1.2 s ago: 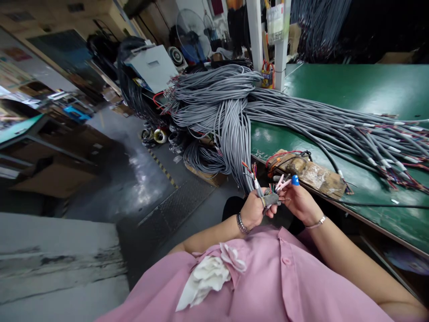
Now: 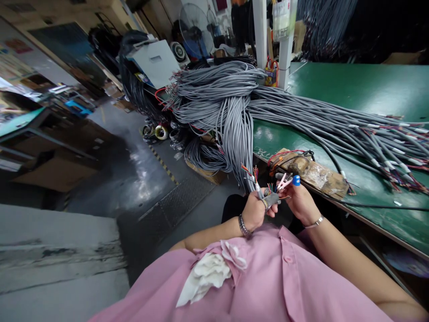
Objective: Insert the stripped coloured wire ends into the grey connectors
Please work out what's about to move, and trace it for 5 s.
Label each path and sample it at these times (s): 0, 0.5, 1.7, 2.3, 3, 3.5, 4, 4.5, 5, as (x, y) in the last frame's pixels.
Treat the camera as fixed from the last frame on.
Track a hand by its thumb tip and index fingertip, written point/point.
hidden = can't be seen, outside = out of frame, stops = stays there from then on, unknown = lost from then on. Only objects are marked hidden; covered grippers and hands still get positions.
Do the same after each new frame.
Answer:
grey cable with stripped coloured wire ends: (261, 194) (260, 195) (259, 197) (267, 202) (260, 199) (258, 197) (263, 193) (259, 197) (262, 192)
left hand: (278, 195)/(275, 202) (276, 197)/(273, 204) (274, 198)/(271, 205) (278, 212)/(273, 215) (274, 203)/(272, 209) (273, 198)/(271, 205) (278, 195)/(276, 201) (275, 199)/(273, 206) (276, 192)/(273, 200)
right hand: (295, 178)/(282, 183) (299, 176)/(283, 182) (298, 182)/(282, 191) (282, 204)/(278, 204) (275, 199)/(277, 202) (293, 186)/(284, 190) (292, 177)/(284, 182) (294, 178)/(283, 183) (291, 178)/(285, 182)

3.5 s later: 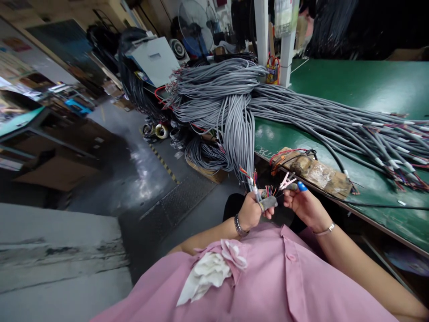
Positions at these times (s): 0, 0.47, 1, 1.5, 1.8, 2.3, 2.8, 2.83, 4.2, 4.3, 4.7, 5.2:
grey cable with stripped coloured wire ends: (260, 197) (265, 192) (262, 196) (264, 192) (265, 193) (260, 194) (265, 193) (265, 193) (270, 216) (271, 215) (263, 212) (266, 200)
left hand: (275, 198)/(273, 204) (281, 194)/(278, 200) (278, 198)/(275, 205) (278, 192)/(276, 200) (279, 193)/(276, 201) (274, 194)/(272, 200) (277, 192)/(275, 199) (277, 192)/(275, 199) (283, 232)/(282, 222) (279, 232)/(280, 223) (237, 184)/(255, 177) (279, 204)/(283, 200)
right hand: (296, 185)/(287, 189) (295, 176)/(287, 182) (297, 177)/(285, 182) (293, 177)/(287, 181) (293, 177)/(287, 179) (294, 177)/(286, 182) (297, 177)/(287, 180) (296, 176)/(288, 180) (276, 219)/(271, 216) (278, 216)/(273, 213) (283, 212)/(280, 208) (274, 210)/(273, 207)

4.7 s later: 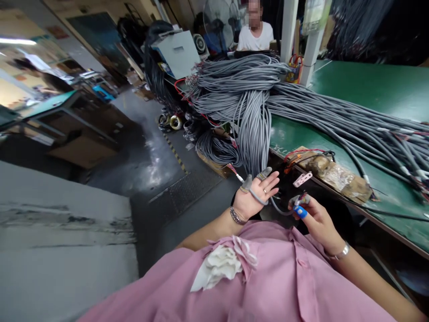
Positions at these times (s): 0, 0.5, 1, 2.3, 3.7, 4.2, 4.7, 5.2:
grey cable with stripped coloured wire ends: (276, 207) (280, 195) (279, 197) (274, 196) (278, 197) (275, 196) (279, 191) (280, 190)
left hand: (254, 175)/(271, 171) (295, 200)/(297, 197) (291, 200)/(284, 204) (289, 197)/(284, 206) (290, 203)/(283, 208) (287, 199)/(281, 207) (295, 195)/(287, 202) (296, 193)/(291, 201)
right hand: (297, 209)/(294, 205) (287, 207)/(285, 204) (293, 202)/(294, 200) (291, 195)/(293, 198) (292, 194)/(293, 186) (307, 188)/(302, 187) (313, 175)/(300, 182) (312, 176)/(302, 178)

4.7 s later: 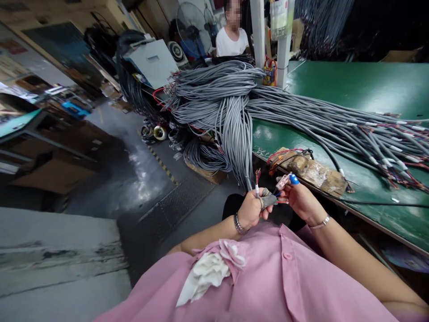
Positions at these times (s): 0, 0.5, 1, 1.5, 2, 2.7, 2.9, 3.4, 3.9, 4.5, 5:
left hand: (277, 197)/(271, 204) (278, 195)/(274, 203) (276, 199)/(272, 207) (278, 196)/(273, 203) (274, 198)/(269, 207) (276, 205)/(270, 210) stops
right hand: (292, 176)/(281, 183) (291, 176)/(283, 179) (293, 176)/(284, 182) (292, 174)/(284, 177) (294, 174)/(282, 181) (274, 199)/(274, 199) (279, 194)/(279, 195) (274, 200)/(275, 200) (279, 193)/(281, 195) (272, 201)/(274, 202) (273, 202)/(275, 202)

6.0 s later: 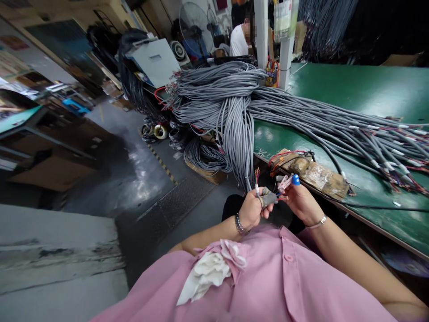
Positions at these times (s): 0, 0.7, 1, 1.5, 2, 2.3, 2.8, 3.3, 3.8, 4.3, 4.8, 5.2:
left hand: (276, 196)/(271, 203) (276, 205)/(271, 210) (274, 202)/(269, 208) (278, 197)/(274, 202) (275, 202)/(270, 209) (277, 207)/(271, 214) (277, 207)/(272, 215) (276, 205)/(271, 214) (271, 197)/(269, 205) (279, 195)/(279, 201) (276, 194)/(275, 200) (279, 200)/(276, 207)
right hand: (295, 176)/(282, 183) (299, 178)/(284, 187) (297, 177)/(283, 185) (294, 177)/(285, 183) (296, 182)/(284, 192) (281, 200)/(281, 204) (282, 197)/(278, 201) (275, 200)/(276, 203) (294, 184)/(286, 191) (293, 178)/(285, 186) (293, 178)/(286, 185) (299, 175)/(285, 183)

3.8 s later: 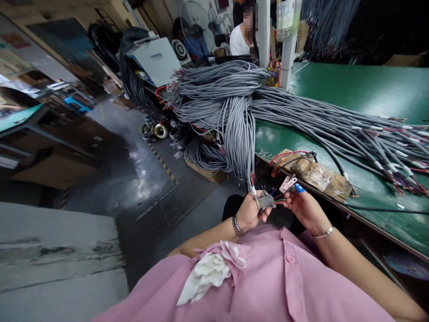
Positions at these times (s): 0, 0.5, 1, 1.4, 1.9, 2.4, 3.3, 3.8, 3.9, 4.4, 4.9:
grey cable with stripped coloured wire ends: (259, 197) (265, 191) (264, 192) (265, 196) (267, 195) (267, 196) (268, 193) (268, 200) (269, 202) (264, 199) (269, 203)
left hand: (273, 198)/(270, 206) (280, 196)/(280, 202) (278, 196)/(276, 201) (280, 201)/(278, 208) (281, 196)/(277, 203) (280, 197)/(276, 205) (278, 195)/(274, 202) (278, 205)/(273, 212) (279, 209)/(275, 214) (274, 198)/(274, 208) (281, 207)/(279, 215)
right hand: (296, 185)/(287, 192) (295, 179)/(287, 187) (295, 179)/(287, 186) (301, 176)/(287, 184) (300, 179)/(286, 184) (302, 176)/(287, 184) (295, 176)/(285, 180) (285, 196)/(281, 201) (281, 201)/(280, 203) (282, 204)/(280, 202) (278, 201)/(281, 204)

